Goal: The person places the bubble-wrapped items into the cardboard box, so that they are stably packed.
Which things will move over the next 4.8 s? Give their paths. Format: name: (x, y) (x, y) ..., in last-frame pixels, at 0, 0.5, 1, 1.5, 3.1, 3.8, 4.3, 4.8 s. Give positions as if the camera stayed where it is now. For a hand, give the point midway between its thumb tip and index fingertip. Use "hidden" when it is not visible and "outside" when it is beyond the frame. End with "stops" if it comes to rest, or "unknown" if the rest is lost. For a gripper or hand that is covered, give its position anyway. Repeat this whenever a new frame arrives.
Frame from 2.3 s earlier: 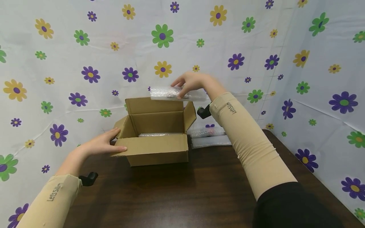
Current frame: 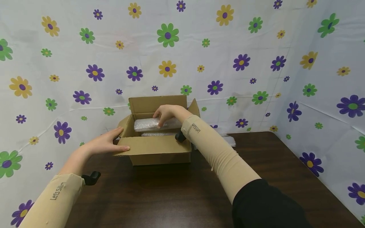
long white bubble-wrapped item: (158, 124) (162, 134) (162, 134) (162, 134) hidden hidden hidden hidden
right hand: (153, 123) (157, 120) (160, 116) (171, 108) (213, 137) (213, 143) stops

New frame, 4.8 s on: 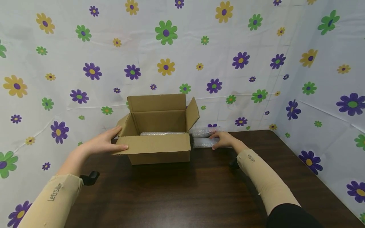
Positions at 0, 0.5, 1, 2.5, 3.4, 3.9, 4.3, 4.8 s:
long pale bluish bubble-wrapped item: (214, 142) (214, 142) (217, 143) (225, 121) (228, 103) (225, 95) (216, 90) (197, 90)
right hand: (211, 144) (212, 145) (214, 144) (223, 122) (228, 103) (225, 95) (216, 89) (198, 89)

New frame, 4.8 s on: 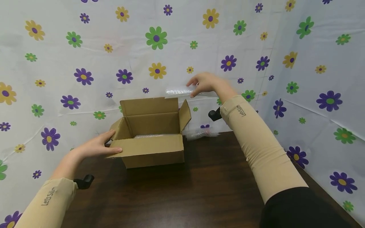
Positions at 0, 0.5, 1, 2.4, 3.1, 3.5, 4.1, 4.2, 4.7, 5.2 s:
long pale bluish bubble-wrapped item: (188, 92) (169, 95) (158, 103) (151, 114) (152, 117) (157, 133) stops
right hand: (188, 91) (170, 95) (158, 102) (150, 114) (150, 117) (151, 117) (151, 118) (152, 117) (171, 106) (195, 117)

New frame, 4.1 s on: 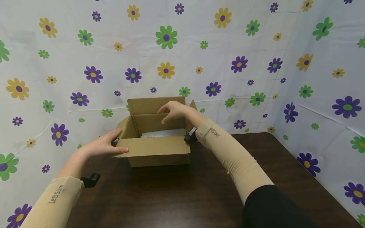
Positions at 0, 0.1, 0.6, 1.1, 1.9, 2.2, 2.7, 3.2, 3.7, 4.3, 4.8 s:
bubble-wrapped item with pink label: (207, 135) (207, 135) (207, 135) (207, 135) (208, 135) (208, 134) (208, 134) (207, 134) (207, 135) (207, 135) (212, 130)
right hand: (159, 118) (160, 118) (180, 107) (203, 118) (208, 134) (207, 134) (207, 133) (206, 135) (205, 135) (206, 135) (211, 131)

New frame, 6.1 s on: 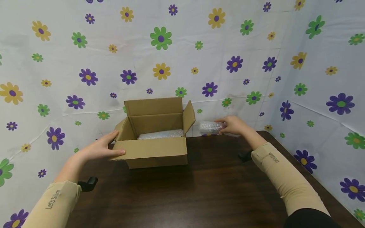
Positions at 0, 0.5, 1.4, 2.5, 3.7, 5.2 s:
bubble-wrapped item with pink label: (217, 127) (221, 116) (214, 93) (174, 93) (157, 116) (160, 135)
right hand: (217, 128) (222, 116) (215, 93) (176, 91) (157, 116) (156, 127)

